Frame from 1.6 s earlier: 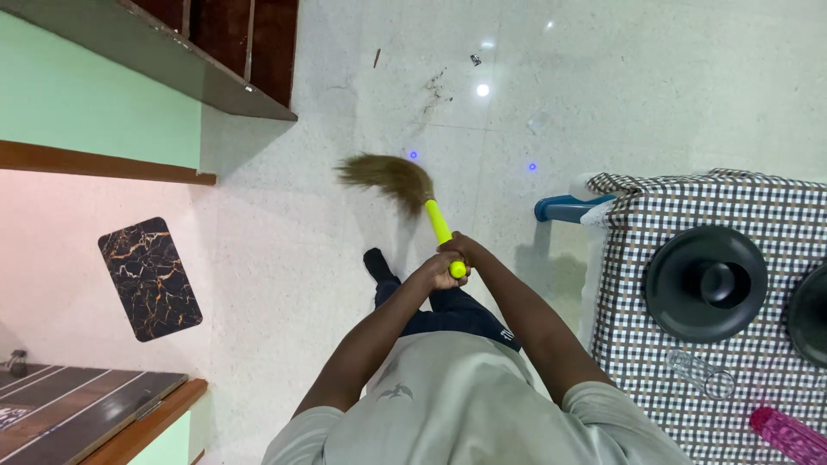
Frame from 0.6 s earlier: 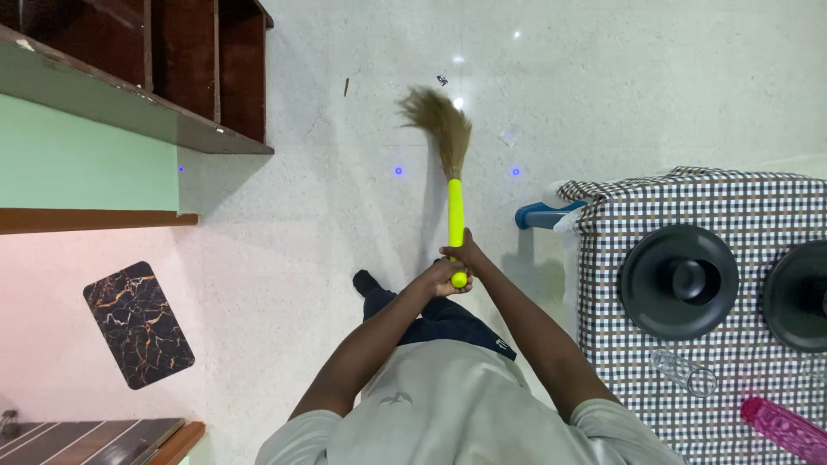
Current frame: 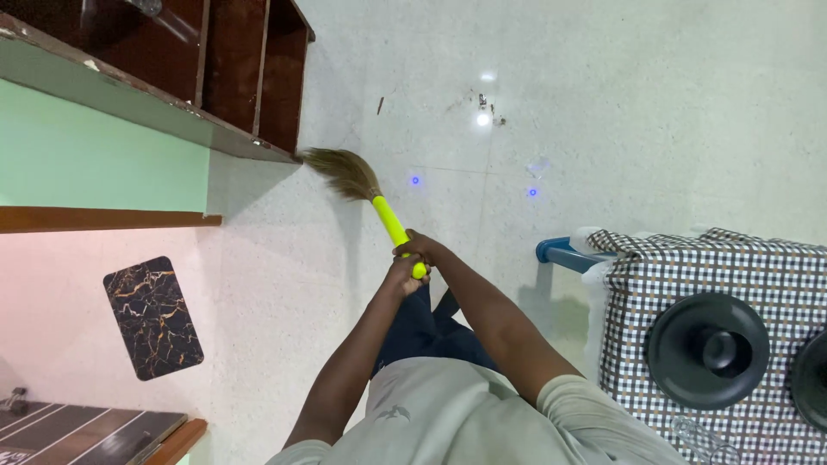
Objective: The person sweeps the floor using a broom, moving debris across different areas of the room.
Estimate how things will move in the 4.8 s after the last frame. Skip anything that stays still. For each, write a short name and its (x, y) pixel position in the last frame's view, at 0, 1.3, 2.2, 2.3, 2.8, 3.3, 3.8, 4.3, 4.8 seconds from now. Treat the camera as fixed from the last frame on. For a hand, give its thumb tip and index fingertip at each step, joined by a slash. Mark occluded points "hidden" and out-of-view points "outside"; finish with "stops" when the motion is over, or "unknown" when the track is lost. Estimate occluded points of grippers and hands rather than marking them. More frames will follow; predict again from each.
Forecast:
grass broom with neon yellow handle: (376, 199) (441, 193) (487, 237) (480, 218) (430, 185) (380, 110) (351, 122) (323, 84) (355, 51)
left hand: (422, 256)/(423, 253) (472, 289)/(467, 281) (499, 319)/(496, 310) (483, 316)/(474, 298) (450, 252)/(447, 246) (372, 214)/(366, 197) (356, 193)/(353, 188) (342, 169)/(337, 163) (355, 128)/(351, 125)
right hand: (391, 252)/(398, 238) (444, 274)/(462, 247) (474, 298)/(486, 284) (460, 292)/(473, 273) (422, 237)/(432, 231) (354, 193)/(378, 180) (332, 174)/(350, 172) (318, 157)/(342, 143) (335, 112)/(355, 109)

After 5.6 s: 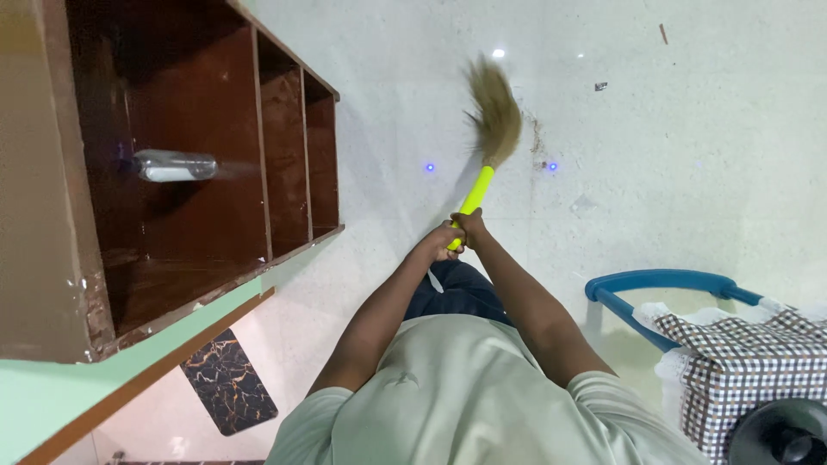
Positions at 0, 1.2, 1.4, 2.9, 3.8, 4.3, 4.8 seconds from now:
grass broom with neon yellow handle: (488, 167) (547, 179) (556, 223) (571, 232) (600, 72) (520, 67) (638, 68)
left hand: (465, 235)/(461, 225) (538, 281)/(536, 278) (551, 293)/(549, 295) (529, 244)/(522, 242) (541, 148)/(533, 137) (503, 131)/(501, 135) (585, 138)/(580, 139)
right hand: (448, 211)/(465, 208) (516, 249)/(536, 237) (526, 261)/(533, 263) (526, 214)/(512, 215) (524, 119)/(533, 125) (485, 108)/(484, 117) (567, 113)/(576, 123)

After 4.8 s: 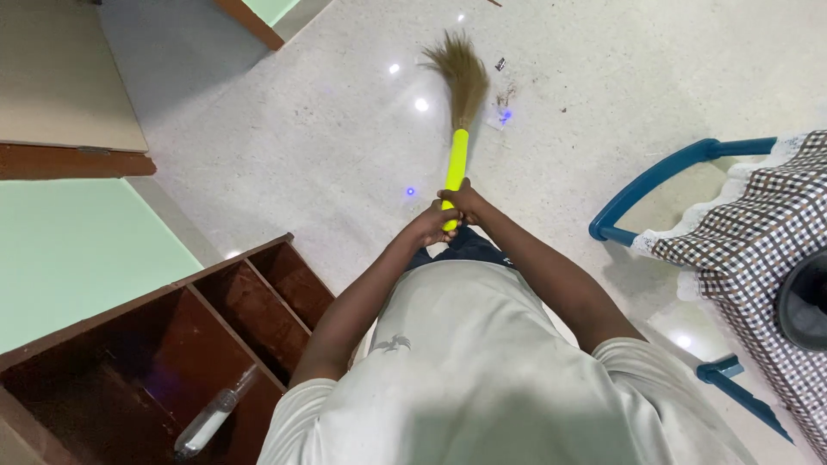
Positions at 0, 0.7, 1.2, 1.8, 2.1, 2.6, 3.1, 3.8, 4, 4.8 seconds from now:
grass broom with neon yellow handle: (461, 130) (523, 147) (488, 126) (538, 115) (416, 104) (348, 111) (243, 111) (316, 58) (310, 55) outside
left hand: (460, 214)/(458, 213) (527, 210)/(525, 215) (522, 210)/(519, 211) (522, 203)/(522, 204) (444, 201)/(440, 196) (365, 178)/(364, 178) (286, 188)/(283, 182) (315, 153)/(319, 148) (324, 155)/(319, 142) (376, 59)/(370, 53)
right hand: (439, 192)/(454, 186) (503, 187)/(507, 189) (492, 191)/(495, 184) (503, 181)/(514, 177) (417, 184)/(425, 173) (344, 167)/(358, 162) (271, 187)/(289, 163) (298, 138)/(324, 127) (307, 140)/(331, 120) (356, 37)/(379, 29)

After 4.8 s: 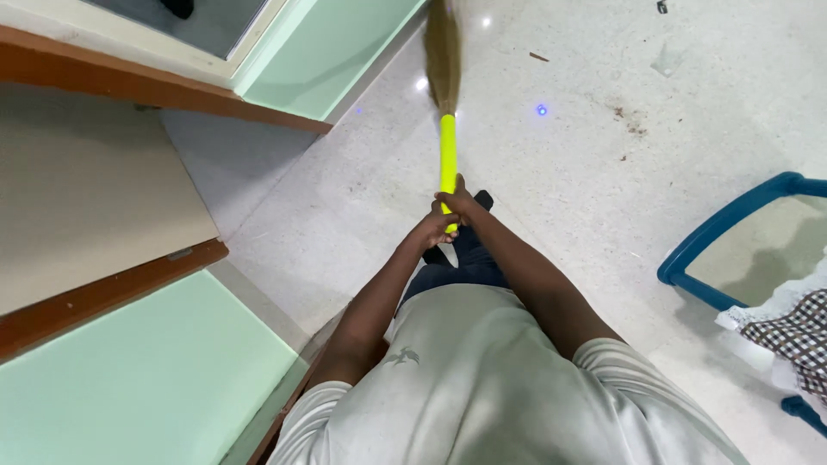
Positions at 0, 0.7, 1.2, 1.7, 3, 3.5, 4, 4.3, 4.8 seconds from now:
grass broom with neon yellow handle: (448, 116) (508, 115) (574, 137) (559, 170) (680, 126) (635, 119) (716, 88) (684, 146) (776, 86)
left hand: (459, 219)/(448, 204) (503, 219)/(501, 215) (542, 218)/(542, 220) (561, 243)/(559, 250) (598, 189)/(594, 185) (582, 143)/(571, 142) (617, 146)/(614, 129) (615, 152)/(609, 143) (663, 156)/(661, 134)
right hand: (435, 194)/(454, 175) (480, 192)/(507, 176) (524, 189)/(543, 186) (534, 216)/(543, 213) (608, 154)/(605, 158) (585, 109)/(574, 114) (623, 117)/(625, 123) (626, 126)/(615, 133) (679, 118)/(685, 129)

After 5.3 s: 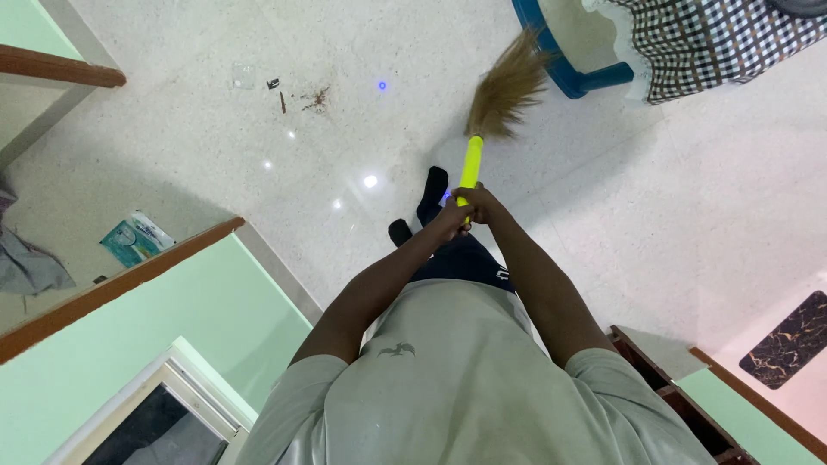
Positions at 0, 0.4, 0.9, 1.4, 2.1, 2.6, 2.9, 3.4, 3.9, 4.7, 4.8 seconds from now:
grass broom with neon yellow handle: (477, 137) (445, 62) (435, 91) (458, 47) outside (318, 1) (242, 1) (334, 39) (265, 13) outside outside
left hand: (474, 208)/(464, 199) (480, 185)/(458, 168) (470, 167)/(453, 161) (465, 141)/(451, 134) (435, 76)/(416, 73) (383, 47)/(378, 58) (370, 15)/(374, 21) outside outside outside outside
right hand: (452, 190)/(465, 185) (452, 160)/(465, 141) (436, 156)/(440, 155) (443, 127)/(456, 120) (401, 58)/(412, 44) (353, 62)/(360, 66) (341, 45)/(327, 25) (376, 22)/(382, 21) outside outside outside

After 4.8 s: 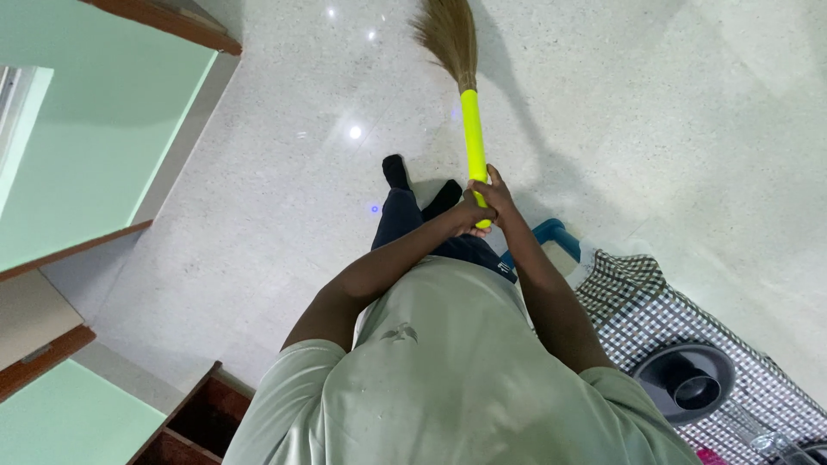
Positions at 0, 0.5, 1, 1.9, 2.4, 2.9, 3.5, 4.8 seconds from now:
grass broom with neon yellow handle: (469, 92) (469, 88) outside outside outside outside outside outside
left hand: (496, 214)/(486, 203) (457, 159)/(455, 162) (441, 108)/(426, 98) (409, 36)/(399, 36) outside/(345, 3) (420, 33)/(416, 33) outside outside
right hand: (472, 183)/(485, 165) (434, 138)/(440, 142) (415, 81)/(429, 66) (388, 19)/(402, 16) outside/(335, 4) (405, 4)/(419, 11) outside outside

